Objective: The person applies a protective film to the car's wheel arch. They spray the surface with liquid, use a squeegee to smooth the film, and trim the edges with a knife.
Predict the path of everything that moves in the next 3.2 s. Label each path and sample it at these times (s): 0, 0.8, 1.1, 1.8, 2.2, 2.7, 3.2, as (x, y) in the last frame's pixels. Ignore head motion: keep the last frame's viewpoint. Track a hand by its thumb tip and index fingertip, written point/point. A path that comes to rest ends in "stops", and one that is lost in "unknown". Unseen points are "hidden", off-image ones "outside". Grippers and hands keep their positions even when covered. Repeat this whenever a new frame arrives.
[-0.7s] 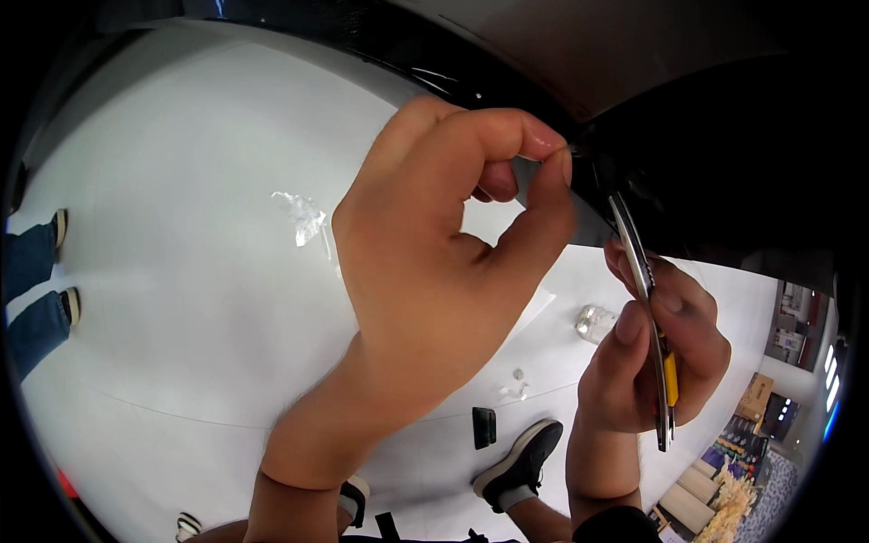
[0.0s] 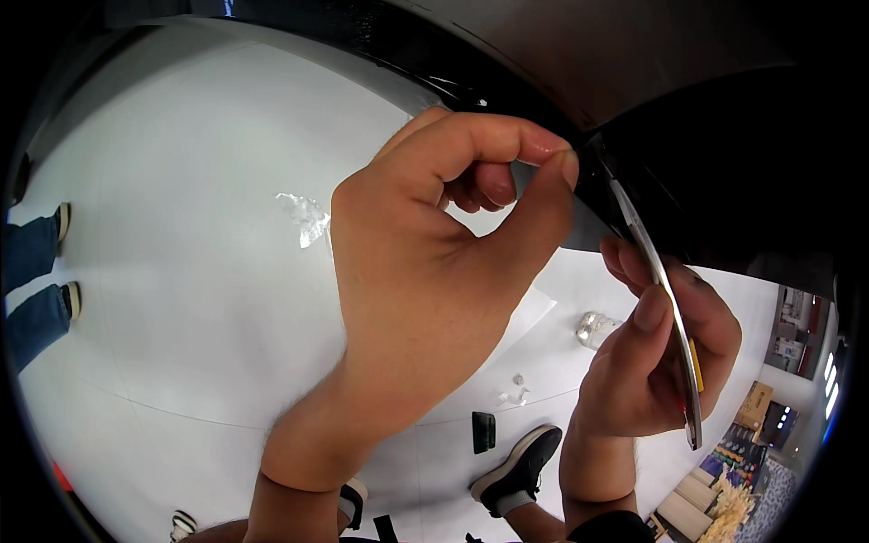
silver utility knife with yellow slider: (669, 301) (665, 297) (665, 298) (670, 293) (672, 291) (671, 290) (662, 354)
left hand: (543, 173)/(545, 149) (543, 177)/(547, 149) (542, 178)/(546, 150) (545, 181)/(549, 154) (546, 187)/(551, 155) (547, 194)/(554, 163) (552, 189)/(553, 155)
right hand: (652, 294)/(672, 261) (642, 286)/(664, 257) (644, 286)/(665, 256) (650, 283)/(669, 245) (652, 284)/(669, 242) (651, 282)/(666, 244) (649, 378)/(665, 335)

